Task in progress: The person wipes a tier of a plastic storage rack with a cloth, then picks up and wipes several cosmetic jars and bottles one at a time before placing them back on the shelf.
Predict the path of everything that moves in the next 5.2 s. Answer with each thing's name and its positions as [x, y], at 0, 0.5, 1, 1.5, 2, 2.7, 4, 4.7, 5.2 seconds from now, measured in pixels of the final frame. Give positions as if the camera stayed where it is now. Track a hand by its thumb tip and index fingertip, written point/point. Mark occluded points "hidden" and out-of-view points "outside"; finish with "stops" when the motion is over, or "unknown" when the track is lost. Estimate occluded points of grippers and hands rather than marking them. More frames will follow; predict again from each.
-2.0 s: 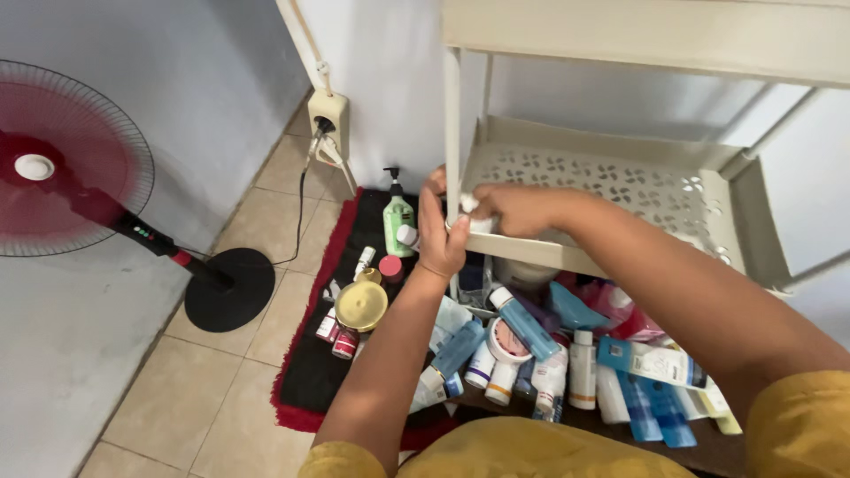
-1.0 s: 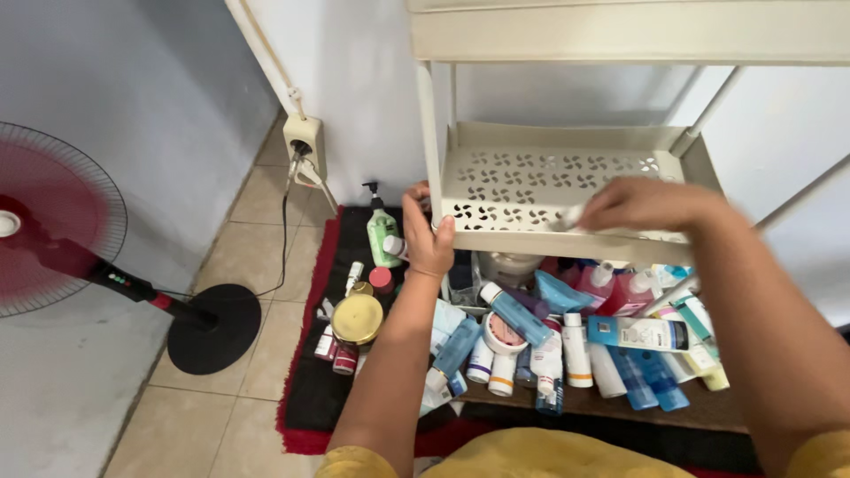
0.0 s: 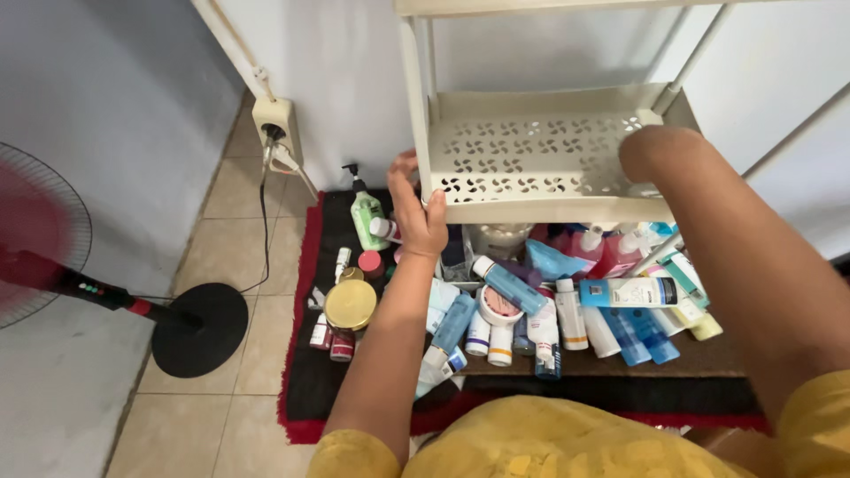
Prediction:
crumpled white wiping cloth: [647, 121] [460, 218] [568, 209] [687, 202] [637, 206] [673, 193] outside [844, 82] outside
left hand: [440, 191]/[415, 158] [439, 187]/[426, 156] [441, 192]/[440, 182] [435, 192]/[433, 159] [441, 203]/[402, 185] [588, 201]/[570, 193] outside [677, 181]/[670, 166] [675, 178]/[661, 167]
right hand: [653, 132]/[643, 115] [467, 247]/[467, 231] [514, 235]/[573, 188] [623, 214]/[696, 185] [587, 222]/[626, 180] [622, 211]/[676, 171] outside [838, 77]/[839, 70] outside/[841, 76]

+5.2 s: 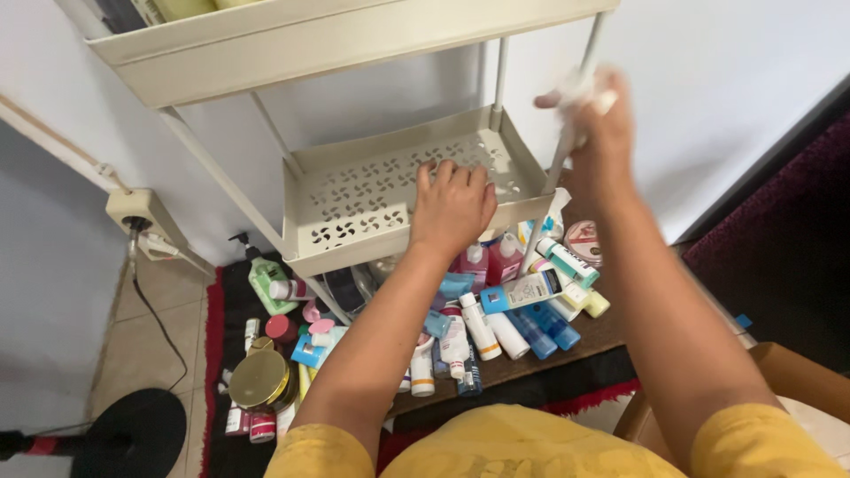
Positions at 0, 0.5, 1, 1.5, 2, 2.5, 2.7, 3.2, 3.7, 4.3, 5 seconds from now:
crumpled white wiping cloth: [584, 93] [564, 168] [518, 169] [275, 273] [259, 251] [276, 173] [274, 216] [276, 192] [236, 260] [209, 225] [225, 227]
left hand: [491, 187]/[479, 180] [494, 190]/[482, 185] [393, 251]/[377, 233] [298, 308]/[276, 277] [252, 254]/[245, 240] [272, 175]/[273, 159] [276, 218]/[275, 195] [276, 201]/[271, 180] [246, 277]/[214, 244] [206, 234]/[180, 197] [198, 217]/[227, 213]
right hand: [583, 99]/[572, 82] [555, 173]/[544, 161] [534, 170]/[521, 177] [320, 262]/[287, 283] [260, 260]/[253, 214] [251, 283]/[240, 271] [269, 288]/[249, 283] [268, 297]/[270, 298] [278, 247]/[317, 274] [297, 231]/[318, 264] [308, 221]/[326, 263]

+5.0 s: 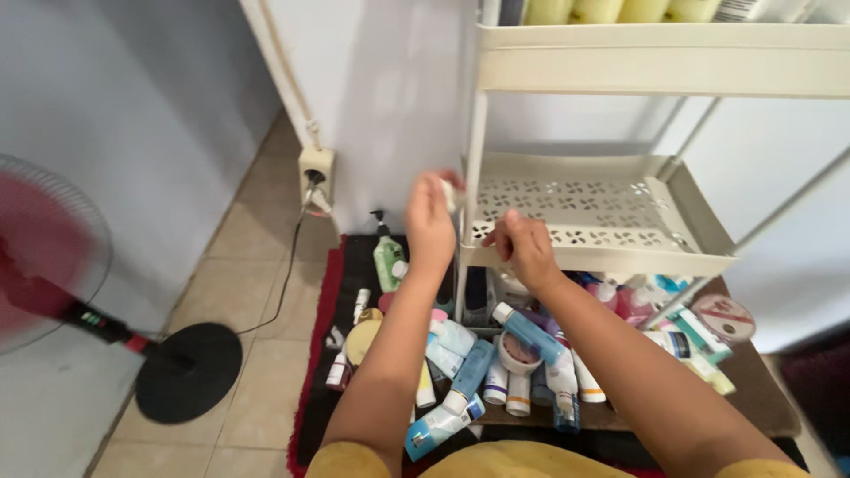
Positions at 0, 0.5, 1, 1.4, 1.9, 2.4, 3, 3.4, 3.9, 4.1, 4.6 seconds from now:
crumpled white wiping cloth: [449, 194] [488, 89] [503, 97] [495, 95] [483, 183] [492, 172] [486, 188] [507, 116] [470, 189] [474, 123] [465, 222]
left hand: [435, 177]/[452, 182] [492, 103]/[456, 51] [505, 107]/[467, 59] [508, 102]/[483, 82] [487, 190]/[470, 171] [497, 172]/[487, 160] [439, 214]/[431, 180] [432, 149]/[438, 123] [423, 169]/[447, 153] [439, 183]/[459, 168] [413, 186]/[441, 166]
right hand: [514, 211]/[506, 254] [504, 224]/[508, 260] [497, 233]/[508, 257] [486, 237]/[511, 257] [504, 206]/[512, 243] [504, 207]/[501, 226] [476, 221]/[476, 200] [513, 127]/[516, 116] [481, 195]/[473, 186] [488, 125]/[479, 124] [477, 234]/[484, 226]

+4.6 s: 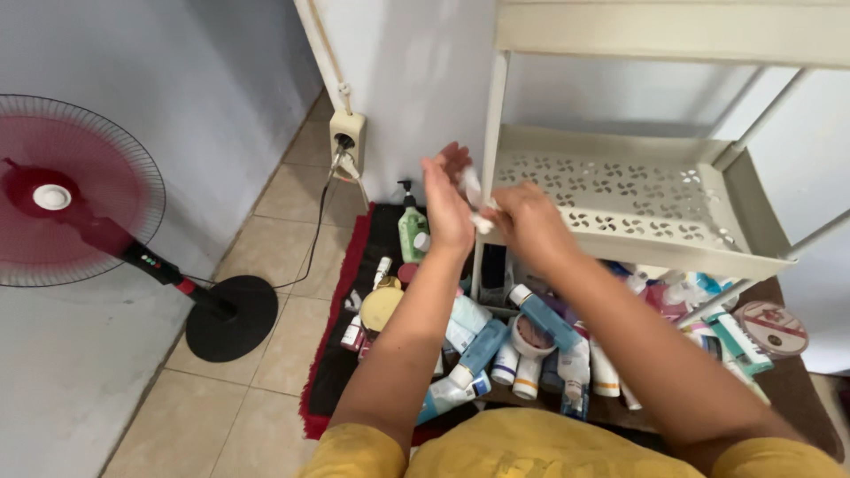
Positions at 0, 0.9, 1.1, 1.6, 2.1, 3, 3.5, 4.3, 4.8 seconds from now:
crumpled white wiping cloth: [475, 200] [548, 153] [519, 143] [497, 190] [611, 230] hidden hidden [566, 204] [512, 171]
left hand: [423, 160]/[456, 139] [502, 204]/[491, 167] [489, 199]/[491, 175] [490, 204]/[492, 181] [486, 207]/[490, 186] stops
right hand: [486, 214]/[495, 206] [551, 167]/[557, 161] [521, 163]/[518, 143] [511, 191]/[492, 185] [633, 253]/[625, 257] [658, 174]/[660, 171] [697, 243]/[707, 244] [575, 208]/[594, 171] [525, 167]/[514, 156]

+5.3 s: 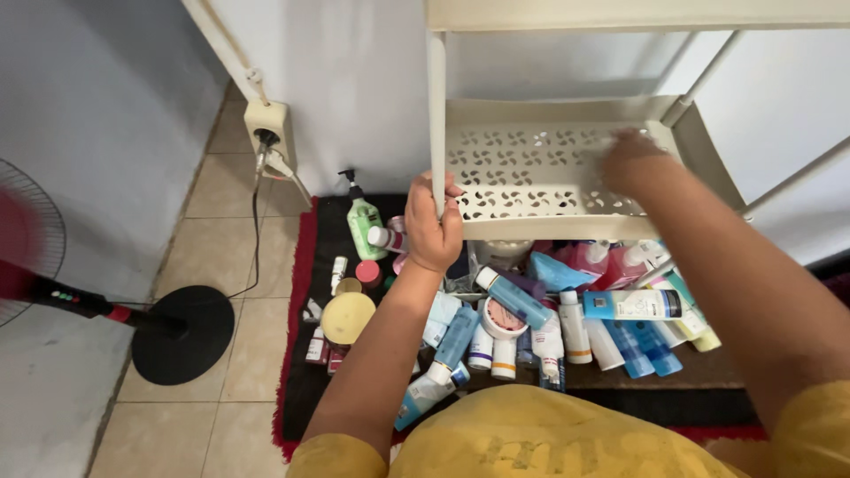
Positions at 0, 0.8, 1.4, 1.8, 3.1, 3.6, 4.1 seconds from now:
crumpled white wiping cloth: hidden hidden [520, 186] [602, 263] [457, 318] [422, 315] hidden
dark jar with wide gold lid: [348, 320] [348, 320] [348, 320] [348, 320] [346, 324] [346, 324] [489, 320]
left hand: [449, 202]/[449, 180] [453, 204]/[453, 181] [458, 209]/[455, 181] [472, 234]/[433, 203] [379, 347]/[303, 307] [380, 348]/[332, 294] [463, 339]/[457, 267]
right hand: [600, 175]/[606, 151] [631, 221]/[602, 223] [512, 188]/[509, 195] [614, 252]/[596, 254] [460, 296]/[450, 304] [424, 308]/[423, 302] [533, 273]/[511, 278]

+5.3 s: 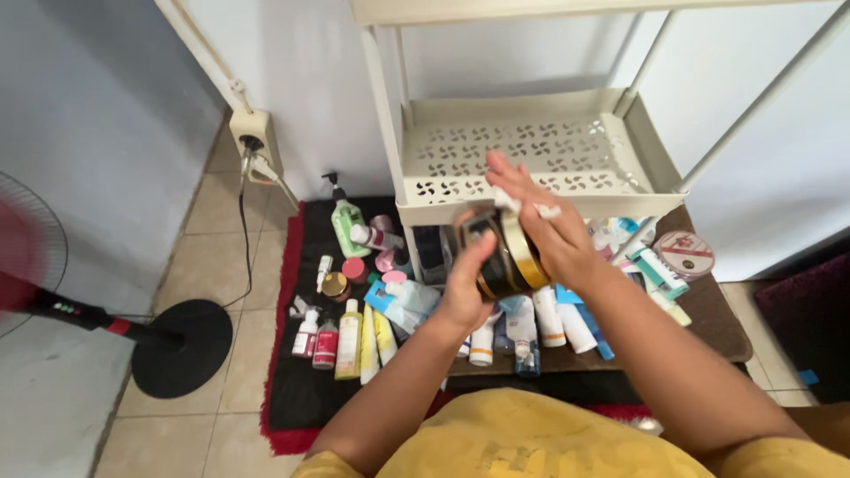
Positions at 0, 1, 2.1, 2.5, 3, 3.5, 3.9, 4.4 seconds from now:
crumpled white wiping cloth: [521, 203] [509, 197] [492, 164] [471, 222] [498, 185] [532, 189] [512, 107] [466, 113]
dark jar with wide gold lid: [502, 252] [492, 221] [534, 218] [491, 252] [514, 253] [493, 213] [457, 130] [421, 123]
left hand: [484, 238]/[490, 210] [524, 253]/[463, 183] [550, 275]/[509, 178] [492, 243]/[451, 191] [561, 288]/[480, 198] [525, 262]/[457, 166] [463, 159]/[409, 124] [440, 189]/[420, 133]
right hand: [529, 213]/[497, 186] [519, 175]/[500, 157] [514, 161]/[493, 168] [491, 212]/[458, 197] [506, 184]/[485, 199] [543, 171]/[511, 180] [491, 111]/[503, 109] [454, 116]/[455, 114]

